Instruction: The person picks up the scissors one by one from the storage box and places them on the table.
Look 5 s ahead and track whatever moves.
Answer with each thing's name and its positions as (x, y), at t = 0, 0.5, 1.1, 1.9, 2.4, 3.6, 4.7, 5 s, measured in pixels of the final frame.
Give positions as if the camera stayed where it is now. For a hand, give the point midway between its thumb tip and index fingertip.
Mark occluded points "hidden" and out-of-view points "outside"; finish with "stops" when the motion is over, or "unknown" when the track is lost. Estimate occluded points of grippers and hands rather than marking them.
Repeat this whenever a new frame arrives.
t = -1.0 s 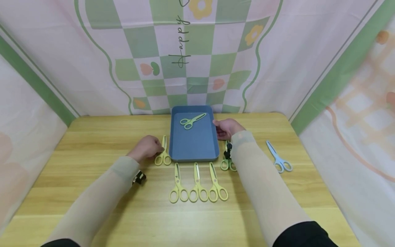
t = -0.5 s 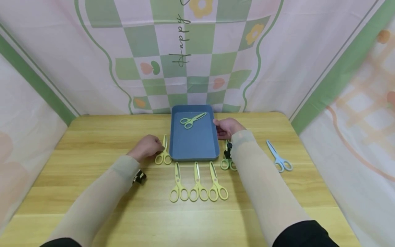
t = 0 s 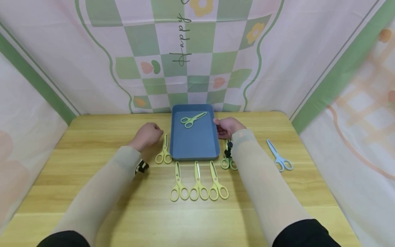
light green scissors: (192, 120) (192, 120) (196, 118) (199, 121) (201, 123) (201, 127) (173, 126) (158, 129)
left hand: (169, 132) (186, 103) (201, 112) (201, 128) (205, 128) (204, 128) (181, 125) (167, 128)

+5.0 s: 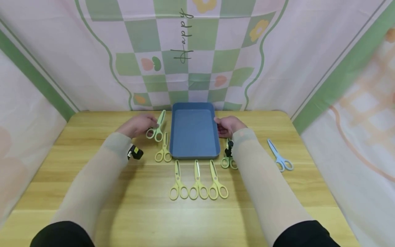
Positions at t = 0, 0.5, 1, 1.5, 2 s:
light green scissors: (158, 128) (147, 139) (142, 149) (147, 150) (148, 150)
left hand: (167, 126) (155, 137) (148, 148) (152, 149) (154, 148)

